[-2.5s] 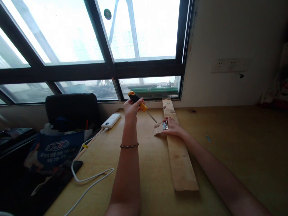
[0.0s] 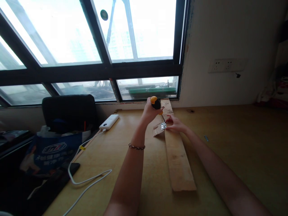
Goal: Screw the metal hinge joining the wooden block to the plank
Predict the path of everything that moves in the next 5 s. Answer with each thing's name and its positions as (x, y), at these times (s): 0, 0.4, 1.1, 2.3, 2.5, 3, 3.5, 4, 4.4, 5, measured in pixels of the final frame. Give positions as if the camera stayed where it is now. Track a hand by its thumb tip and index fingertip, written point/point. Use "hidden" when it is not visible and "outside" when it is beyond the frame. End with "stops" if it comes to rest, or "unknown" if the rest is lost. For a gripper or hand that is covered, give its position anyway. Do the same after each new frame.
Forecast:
yellow and black screwdriver: (158, 107) (159, 106) (159, 106) (161, 105) (161, 105) (161, 106) (162, 105) (163, 105) stops
left hand: (163, 109)/(156, 101) (164, 108)/(158, 101) (165, 107)/(159, 103) (164, 107)/(162, 104) (167, 107)/(162, 104) (168, 109)/(162, 105) (165, 109)/(165, 105) (167, 108)/(165, 105) (167, 109)/(165, 104) (166, 110)/(168, 106)

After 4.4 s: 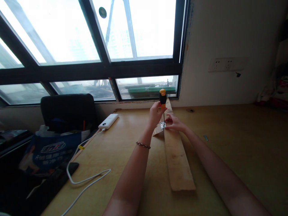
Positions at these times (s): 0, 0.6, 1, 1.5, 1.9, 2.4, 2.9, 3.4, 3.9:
left hand: (167, 108)/(164, 103) (166, 109)/(167, 106) (167, 110)/(167, 106) (167, 110)/(165, 106) (166, 110)/(167, 105) (170, 111)/(168, 106) (167, 110)/(169, 106) (171, 112)/(169, 108) (167, 110)/(166, 105)

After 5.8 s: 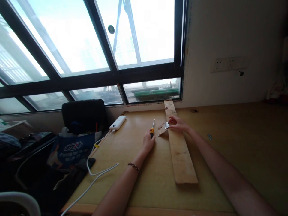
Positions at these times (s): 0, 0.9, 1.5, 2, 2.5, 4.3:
yellow and black screwdriver: (153, 130) (152, 131) (151, 137) stops
left hand: (153, 136)/(153, 130) (154, 138)/(155, 133) (167, 142)/(170, 140) (168, 135)/(170, 134) (164, 127)/(170, 128) (166, 129)/(165, 128)
right hand: (170, 127)/(168, 119) (208, 133)/(209, 132) (207, 135)/(208, 135) (208, 135)/(208, 136) (205, 134)/(206, 136) (166, 126)/(166, 125)

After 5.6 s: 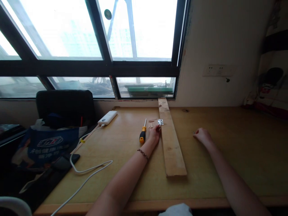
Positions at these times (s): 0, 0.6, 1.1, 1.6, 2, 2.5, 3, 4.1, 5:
yellow and black screwdriver: (143, 133) (143, 133) (143, 133) (143, 133) (143, 133) (143, 133) (143, 133) (144, 133) (138, 107)
left hand: (159, 125)/(158, 125) (159, 125)/(158, 124) (160, 125)/(159, 124) (160, 125)/(159, 124) (159, 125)/(158, 125) (160, 125)/(159, 124) (159, 125)/(158, 125) (141, 135)/(148, 132) (136, 97)/(138, 106)
right hand: (194, 134)/(195, 134) (189, 131)/(189, 131) (164, 119)/(164, 119) (163, 122)/(162, 122) (162, 123)/(161, 123) (162, 124)/(163, 123) (160, 129)/(160, 113) (158, 127)/(160, 116) (158, 127)/(160, 117)

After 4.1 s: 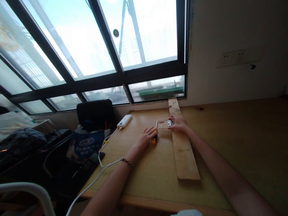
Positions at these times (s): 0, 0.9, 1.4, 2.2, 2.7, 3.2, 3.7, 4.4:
yellow and black screwdriver: (155, 134) (146, 110) (153, 111) (154, 110) (157, 111) (157, 109) (145, 105) (153, 107)
left hand: (151, 136)/(158, 133) (143, 101)/(145, 109) (152, 102)/(152, 110) (157, 103)/(155, 110) (162, 105)/(159, 110) (163, 110)/(159, 111) (152, 104)/(149, 105) (159, 108)/(157, 108)

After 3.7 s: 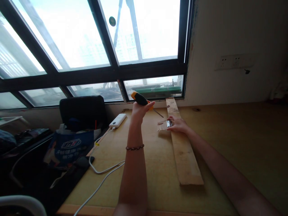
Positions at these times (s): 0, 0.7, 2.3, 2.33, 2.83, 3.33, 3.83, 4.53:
yellow and black screwdriver: (145, 103) (153, 106) (165, 109) (165, 109) (165, 108) (167, 109) stops
left hand: (154, 103)/(150, 103) (161, 108)/(158, 107) (171, 115)/(168, 110) (171, 115)/(168, 109) (170, 115)/(168, 108) (174, 113)/(166, 104) (178, 113)/(170, 106) (175, 113)/(168, 104)
right hand: (168, 129)/(168, 118) (170, 129)/(170, 116) (173, 126)/(171, 116) stops

